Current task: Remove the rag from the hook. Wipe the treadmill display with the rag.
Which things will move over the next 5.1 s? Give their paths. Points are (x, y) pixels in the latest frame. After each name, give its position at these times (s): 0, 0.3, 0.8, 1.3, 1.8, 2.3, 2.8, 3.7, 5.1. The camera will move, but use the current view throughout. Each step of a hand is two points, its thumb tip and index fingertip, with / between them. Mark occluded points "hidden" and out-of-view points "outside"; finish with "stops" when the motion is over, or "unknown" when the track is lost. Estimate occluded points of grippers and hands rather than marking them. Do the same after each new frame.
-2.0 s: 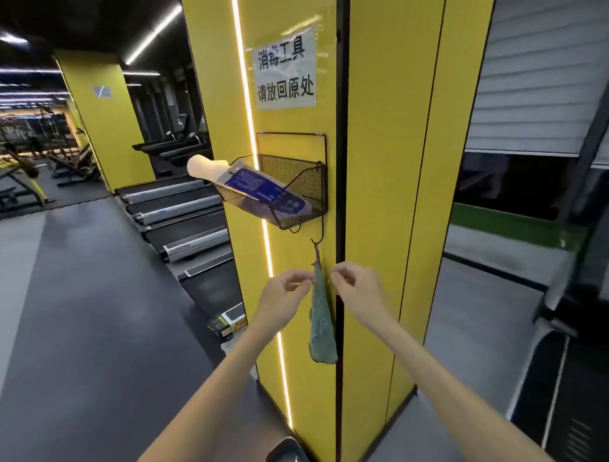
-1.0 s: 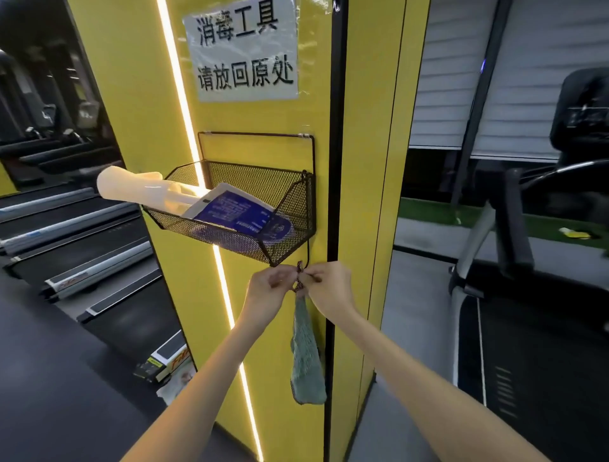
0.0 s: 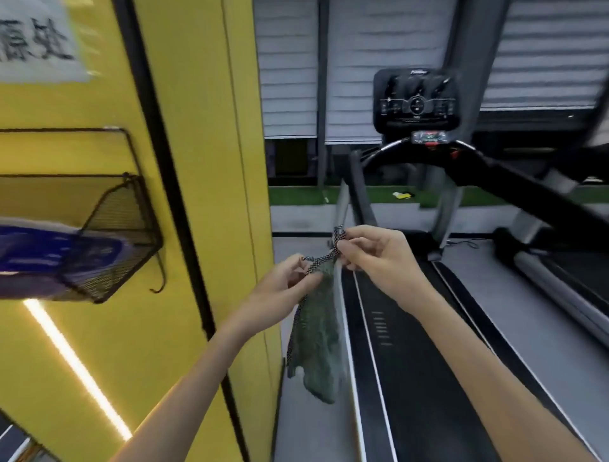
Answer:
green cleaning rag: (316, 329) (430, 295) (517, 228) (490, 187) (480, 103) (460, 93) (437, 97) (433, 98) (425, 91)
left hand: (325, 268)/(315, 278) (437, 221)/(430, 232) (527, 172)/(520, 178) (488, 141)/(483, 145) (479, 75)/(482, 72) (457, 81)/(457, 75) (426, 84)/(429, 79) (419, 92)/(424, 85) (429, 83)/(428, 82)
right hand: (336, 246)/(332, 242) (439, 252)/(429, 219) (528, 215)/(518, 216) (508, 166)/(507, 169) (491, 97)/(489, 85) (471, 88)/(473, 89) (449, 98)/(444, 86) (448, 95)/(446, 89) (436, 71)/(427, 79)

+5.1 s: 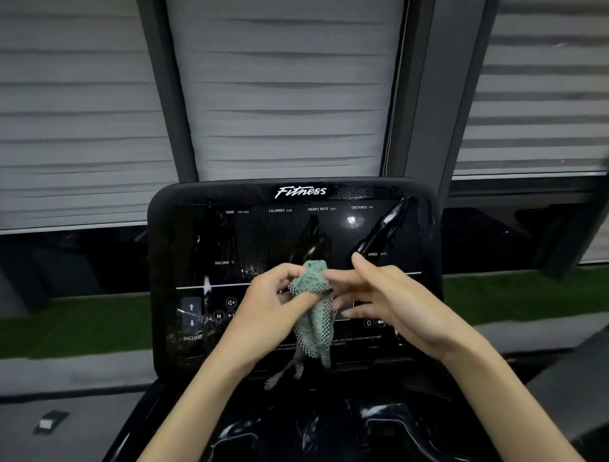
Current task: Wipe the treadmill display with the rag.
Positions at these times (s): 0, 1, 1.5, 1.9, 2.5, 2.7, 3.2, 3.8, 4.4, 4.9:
green cleaning rag: (314, 312) (344, 279) (396, 256) (412, 178) (422, 248) (410, 190) (417, 274) (419, 332) (402, 213) (400, 273)
left hand: (327, 289)/(323, 277) (340, 290)/(344, 278) (343, 232)/(337, 216) (316, 203)/(305, 178) (320, 204)/(304, 177) stops
right hand: (351, 255)/(315, 276) (349, 292)/(349, 256) (412, 244)/(406, 237) (419, 198)/(412, 178) (422, 276)/(412, 259) (412, 213)/(407, 198) (428, 302)/(412, 285) (435, 364)/(413, 347) (403, 237)/(394, 223) (417, 301)/(395, 286)

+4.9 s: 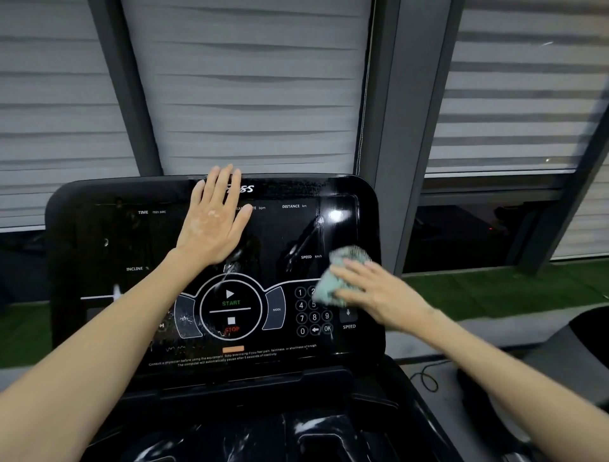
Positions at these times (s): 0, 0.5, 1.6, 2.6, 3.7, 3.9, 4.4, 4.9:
green cleaning rag: (341, 276) (332, 299) (323, 330) (295, 253) (271, 197) (264, 309) (254, 204) (246, 353)
left hand: (247, 204)/(233, 174) (247, 205)/(233, 174) (245, 204)/(233, 174) (238, 205)/(233, 176) (235, 202)/(233, 175) (234, 203)/(232, 175) (175, 224)/(171, 189) (161, 216)/(155, 182)
right hand: (359, 306)/(334, 290) (350, 334)/(327, 318) (348, 342)/(320, 342) (312, 277)/(293, 267) (276, 229)/(259, 208) (293, 336)/(259, 329) (263, 231)/(251, 214) (276, 378)/(238, 369)

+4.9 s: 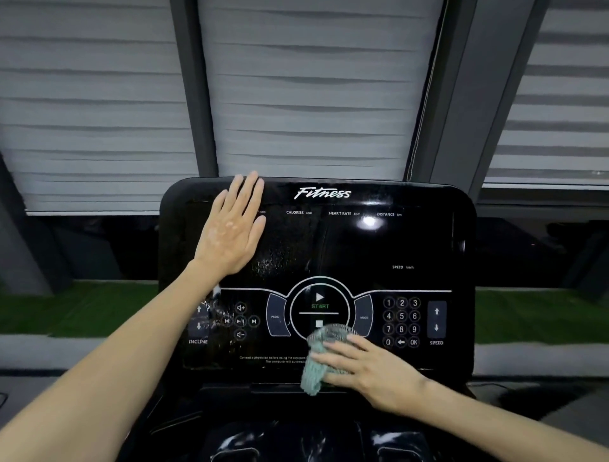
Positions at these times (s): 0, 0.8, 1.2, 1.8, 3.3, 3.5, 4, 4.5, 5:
green cleaning rag: (326, 356) (302, 293) (296, 292) (283, 319) (305, 284) (301, 286) (308, 288) (310, 291) (320, 319)
left hand: (261, 216)/(256, 183) (260, 215)/(256, 184) (260, 215)/(257, 184) (257, 214)/(257, 183) (293, 252)/(299, 253) (293, 250)/(296, 251) (307, 265)/(300, 268) (311, 270)/(301, 268) (314, 299)/(291, 295)
right hand: (357, 386)/(320, 371) (327, 327)/(296, 312) (328, 311)/(295, 308) (312, 349)/(277, 335) (327, 269)/(304, 267) (325, 268)/(308, 269) (337, 264)/(323, 261) (336, 270)/(332, 240) (331, 244)/(322, 244)

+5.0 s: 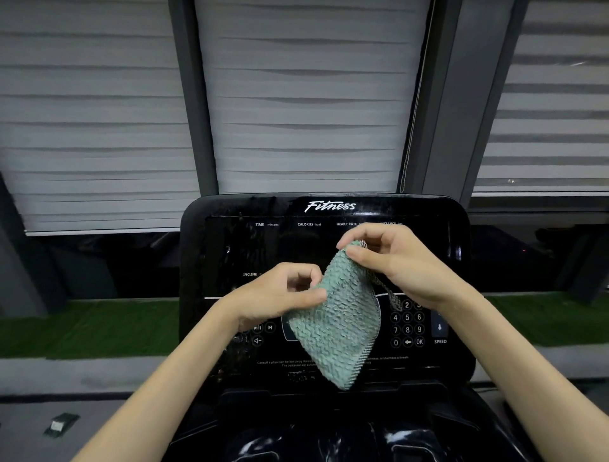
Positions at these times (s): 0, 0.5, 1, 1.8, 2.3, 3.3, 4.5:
green cleaning rag: (340, 317) (338, 301) (318, 304) (337, 284) (325, 282) (243, 213) (253, 227)
left hand: (334, 299)/(312, 297) (324, 269)/(338, 310) (337, 263)/(338, 245) (284, 275)/(305, 284) (319, 277)/(315, 271) (237, 182)/(240, 179) (268, 241)/(276, 214)
right hand: (345, 250)/(338, 250) (351, 249)/(347, 247) (345, 277)/(332, 283) (392, 278)/(352, 287) (345, 287)/(342, 259) (330, 195)/(342, 181) (333, 195)/(341, 196)

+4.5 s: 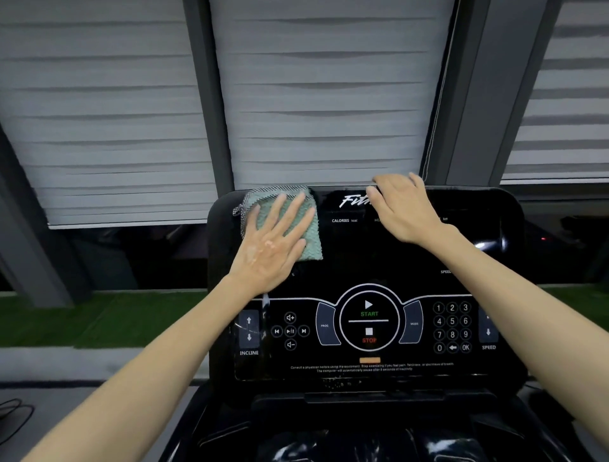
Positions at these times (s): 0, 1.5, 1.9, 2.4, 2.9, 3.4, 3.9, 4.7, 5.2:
green cleaning rag: (284, 223) (291, 280) (297, 286) (303, 311) (306, 213) (307, 341) (305, 221) (264, 211) (250, 340)
left hand: (300, 239)/(308, 209) (304, 300)/(320, 270) (304, 305)/(324, 280) (311, 335)/(334, 308) (321, 228)/(331, 195) (307, 363)/(336, 342) (320, 238)/(332, 206) (275, 221)/(289, 192) (255, 354)/(277, 325)
right hand: (372, 188)/(377, 188) (375, 181)/(387, 203) (371, 183)/(381, 200) (373, 183)/(381, 200) (371, 182)/(381, 198) (372, 183)/(382, 201) stops

